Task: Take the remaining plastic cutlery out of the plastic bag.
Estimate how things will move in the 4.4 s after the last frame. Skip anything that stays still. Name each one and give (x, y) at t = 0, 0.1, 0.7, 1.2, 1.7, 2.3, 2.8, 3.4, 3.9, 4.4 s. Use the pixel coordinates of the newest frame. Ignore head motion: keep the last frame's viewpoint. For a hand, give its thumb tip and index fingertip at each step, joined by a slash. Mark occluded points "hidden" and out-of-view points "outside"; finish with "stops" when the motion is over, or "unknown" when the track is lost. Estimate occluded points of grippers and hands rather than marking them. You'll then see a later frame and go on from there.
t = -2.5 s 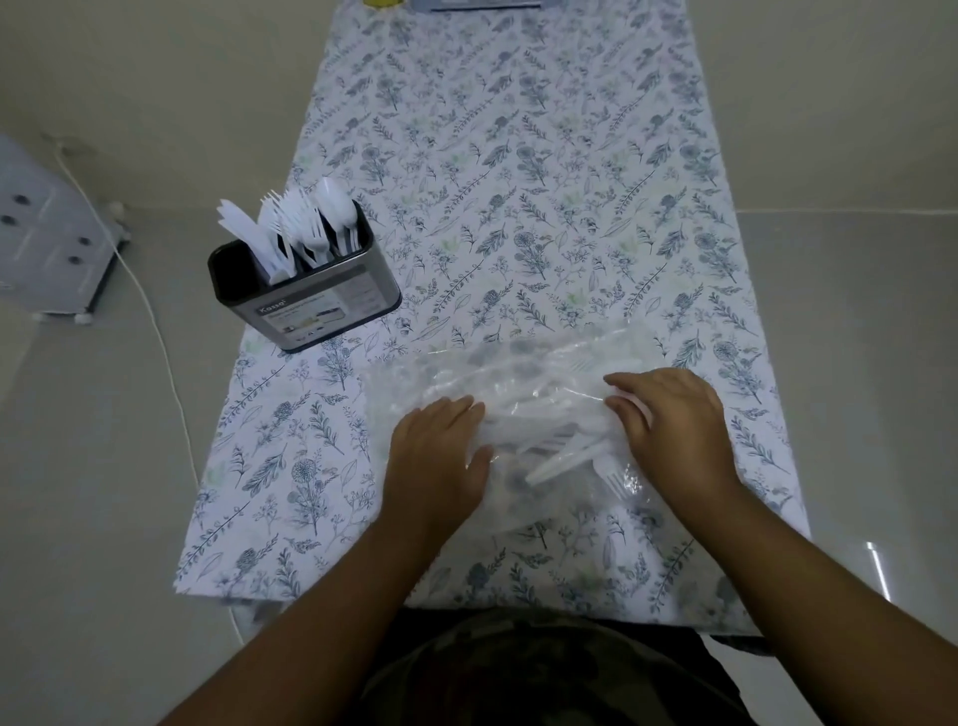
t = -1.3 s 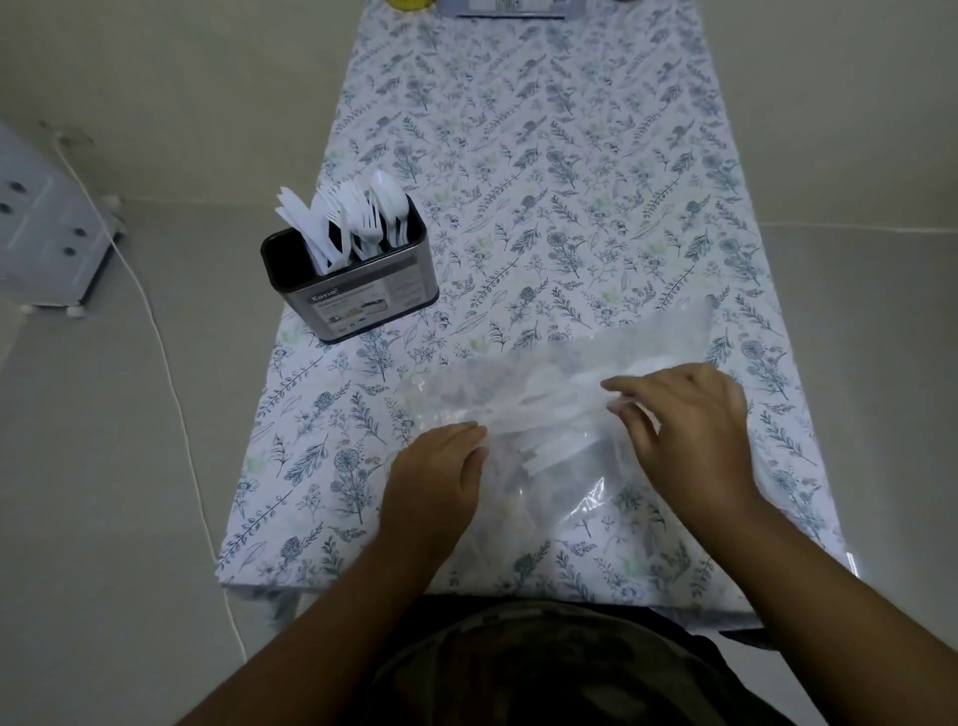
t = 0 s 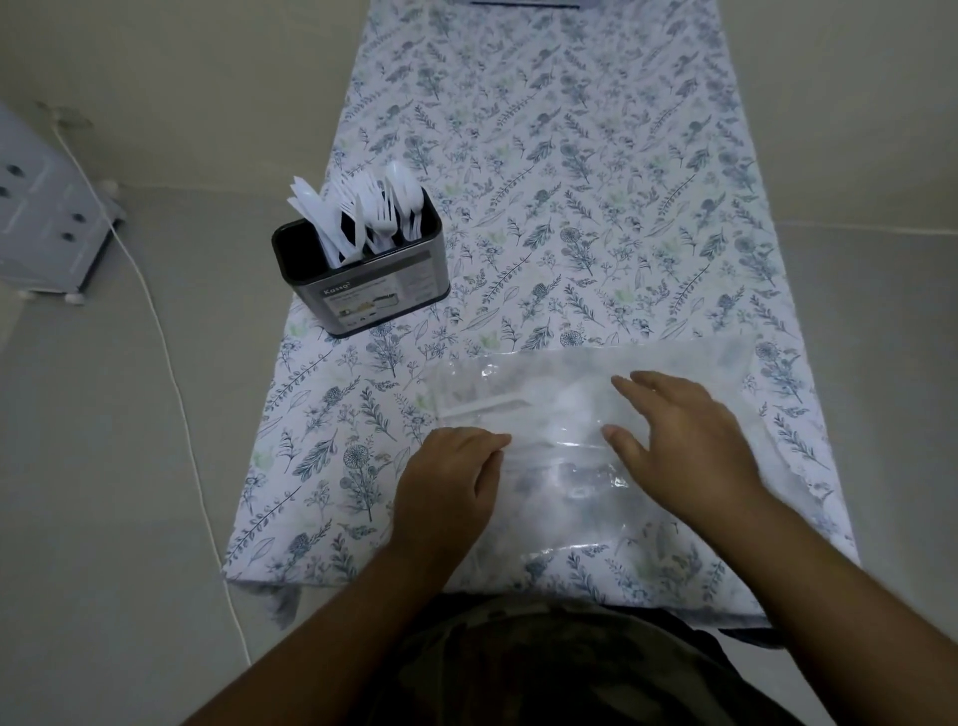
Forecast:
clear plastic bag: (599, 442) (597, 440) (590, 439) (598, 425) (609, 428) (623, 424) (625, 420) (618, 408) (631, 414) (640, 414)
bunch of white plastic cutlery: (546, 419) (545, 418) (545, 447) hidden hidden hidden hidden (474, 441) (390, 470) (396, 431)
left hand: (493, 453)/(500, 439) (493, 450)/(499, 435) (471, 459)/(473, 431) (458, 442)/(480, 424) (514, 492)/(499, 431) (533, 430)/(534, 433) (529, 424)/(523, 419) (439, 463)/(436, 453) (362, 509)/(355, 502) (398, 469)/(371, 464)
right hand: (613, 432)/(622, 386) (610, 437)/(623, 394) (592, 411)/(589, 398) (486, 475)/(533, 468) (540, 445)/(533, 443) (560, 419)/(545, 421) (564, 417)/(548, 415) (539, 417)/(541, 379) (494, 417)/(492, 366) (509, 448)/(497, 400)

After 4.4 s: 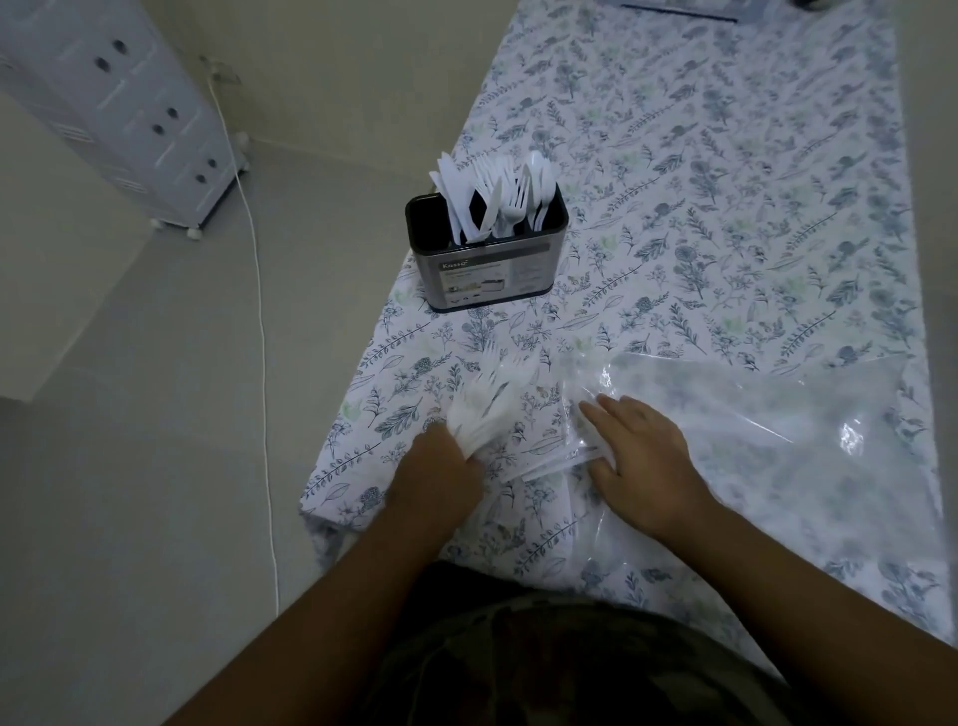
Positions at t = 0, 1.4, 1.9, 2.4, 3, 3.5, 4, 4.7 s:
clear plastic bag: (741, 449) (744, 461) (764, 440) (734, 457) (717, 453) (724, 442) (725, 431) (765, 405)
small bunch of white plastic cutlery: (557, 461) (699, 415) (662, 431) (618, 446) (618, 446) hidden hidden (520, 439)
left hand: (477, 447)/(449, 437) (610, 437)/(613, 393) (590, 451)/(596, 426) (567, 419)/(577, 406) (582, 471)/(599, 443) (617, 440)/(605, 439) (611, 435)/(602, 435) (522, 443)/(515, 435)
right hand: (592, 453)/(584, 403) (773, 444)/(752, 418) (760, 446)/(736, 424) (651, 453)/(673, 461) (639, 459)/(652, 484) (651, 447)/(667, 478) (664, 434)/(669, 464) (650, 434)/(660, 381)

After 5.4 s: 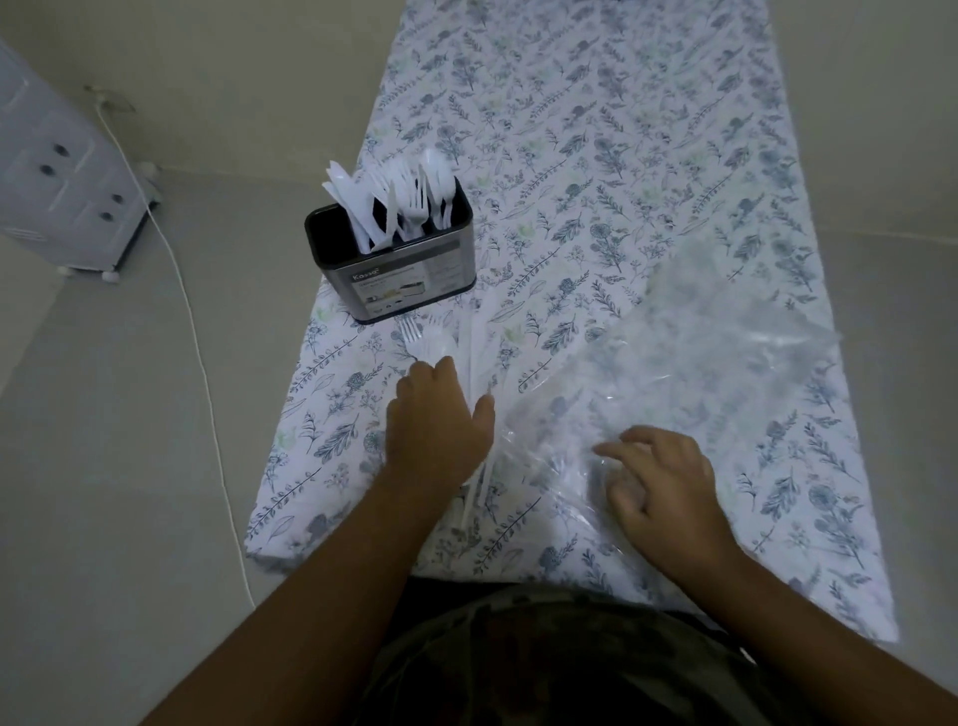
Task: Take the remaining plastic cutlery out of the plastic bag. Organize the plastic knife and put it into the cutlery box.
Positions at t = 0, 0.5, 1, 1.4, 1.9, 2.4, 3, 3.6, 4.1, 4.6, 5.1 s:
clear plastic bag: (674, 389) (661, 382) (653, 359) (631, 329) (633, 355) (649, 344) (646, 359) (622, 369) stops
small bunch of white plastic cutlery: (479, 419) (471, 398) (471, 398) (471, 398) (471, 398) (471, 398) (471, 398) (471, 398) (471, 398) (471, 398) hidden
bunch of white plastic knives: hidden hidden hidden hidden hidden hidden hidden hidden (506, 424) (564, 452) (548, 425)
left hand: (484, 391)/(449, 368) (580, 492)/(571, 445) (591, 497)/(598, 431) (591, 500)/(596, 444) (589, 537)/(580, 476) (595, 523)/(582, 445) (556, 503)/(551, 467) (453, 512)/(428, 517) (455, 511)/(437, 507) (466, 400)/(445, 402) (522, 445)/(506, 455)
right hand: (618, 478)/(598, 451) (622, 463)/(620, 398) (615, 434)/(615, 366) (589, 404)/(584, 347) (636, 509)/(639, 464) (656, 517)/(658, 468) (586, 505)/(572, 462) (497, 453)/(505, 468) (492, 410)/(512, 433) (552, 431)/(530, 443) (527, 409)/(521, 421)

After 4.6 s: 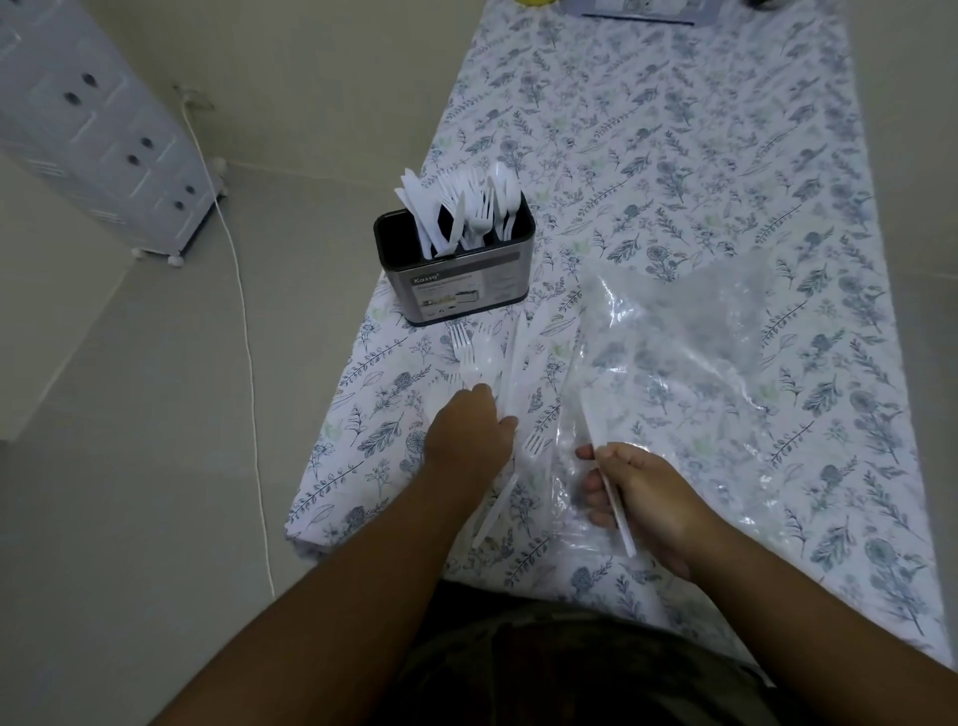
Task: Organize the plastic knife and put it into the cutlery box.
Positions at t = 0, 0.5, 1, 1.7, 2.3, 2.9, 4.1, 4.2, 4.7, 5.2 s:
bunch of white plastic cutlery: (472, 374) (472, 374) (472, 374) (472, 374) (474, 388) (476, 369) (476, 408) stops
bunch of white plastic knives: (608, 472) (595, 443) (625, 459) (635, 445) (607, 468) (606, 472) (603, 469) (603, 469) (603, 464) (619, 459)
left hand: (512, 409)/(490, 409) (567, 460)/(551, 469) (523, 367)/(508, 362) (576, 358)/(563, 356) (516, 430)/(518, 433) (526, 395)/(504, 387) (530, 445)/(513, 455) (522, 443)/(512, 454) (496, 427)/(497, 418) (510, 415)/(506, 424)
right hand: (597, 449)/(574, 459) (575, 425)/(567, 436) (600, 467)/(589, 443) (614, 425)/(599, 412) (584, 450)/(572, 447) (585, 460)/(567, 456) (579, 463)/(568, 450) (583, 461)/(569, 451) (577, 452)/(568, 439) (589, 455)/(587, 458)

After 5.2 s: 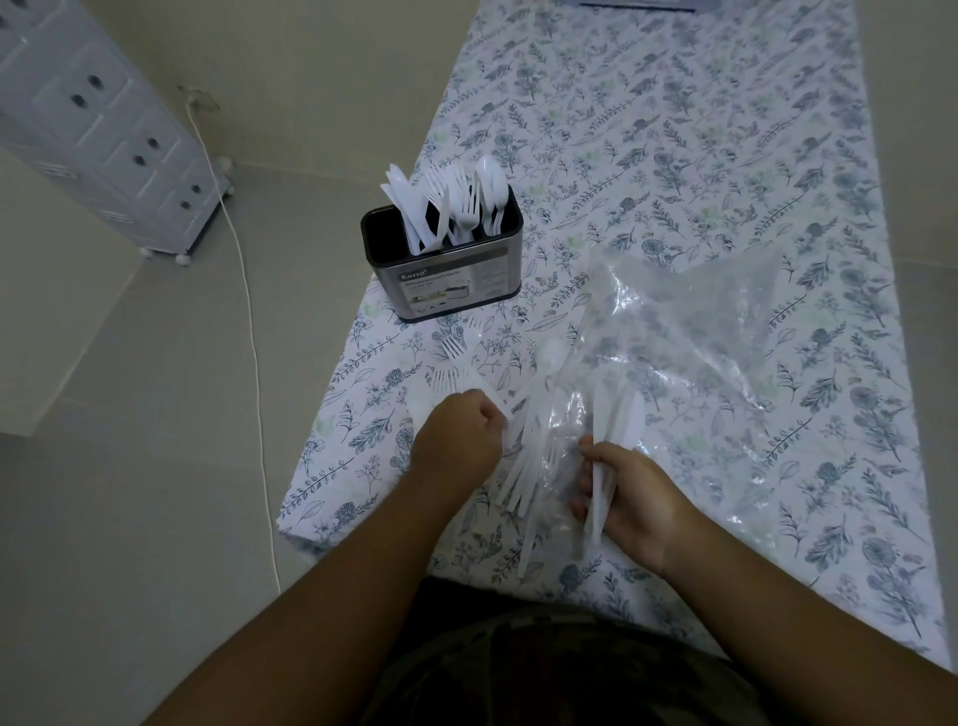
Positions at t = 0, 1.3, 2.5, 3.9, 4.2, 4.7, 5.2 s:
bunch of white plastic cutlery: (461, 382) (461, 382) (454, 405) (457, 415) stops
bunch of white plastic knives: (606, 457) (593, 470) (635, 479) (598, 435) (607, 376) (608, 381) (611, 414)
left hand: (498, 412)/(494, 421) (374, 438)/(367, 416) (517, 463)/(499, 428) (585, 461)/(586, 423) (602, 398)/(617, 378) (605, 401)/(606, 371) (579, 426)/(591, 425)
right hand: (576, 453)/(574, 455) (562, 466)/(554, 453) (607, 472)/(602, 454) (581, 441)/(569, 409) (607, 385)/(592, 370) (605, 403)/(597, 408) (596, 442)/(606, 450)

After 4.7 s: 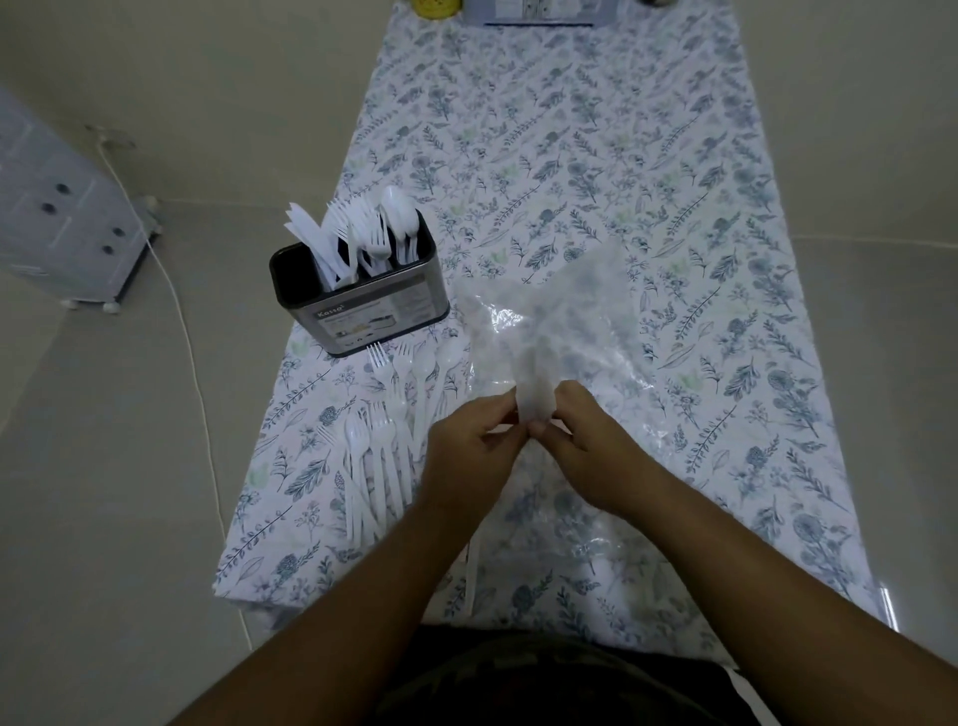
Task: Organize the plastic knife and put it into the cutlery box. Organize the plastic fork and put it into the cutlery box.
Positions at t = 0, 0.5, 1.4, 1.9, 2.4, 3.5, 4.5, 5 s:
bunch of white plastic knives: (536, 397) (545, 429) (439, 358) (239, 181) (278, 255) stops
white plastic fork: hidden hidden hidden hidden hidden (342, 462) (517, 469) (507, 472)
white plastic fork: hidden hidden hidden (352, 477) (352, 477) (352, 477) (376, 449) (472, 454)
left hand: (530, 419)/(528, 389) (512, 446)/(524, 443) (412, 379)/(410, 356) (226, 231)/(218, 195) (265, 278)/(273, 275) (333, 470)/(331, 478) (371, 467)/(374, 455) (472, 474)/(468, 466)
right hand: (533, 420)/(526, 426) (532, 459)/(543, 465) (442, 382)/(440, 390) (245, 223)/(248, 229) (295, 264)/(301, 273) (430, 462)/(419, 460) (499, 435)/(492, 455) (506, 443)/(490, 459)

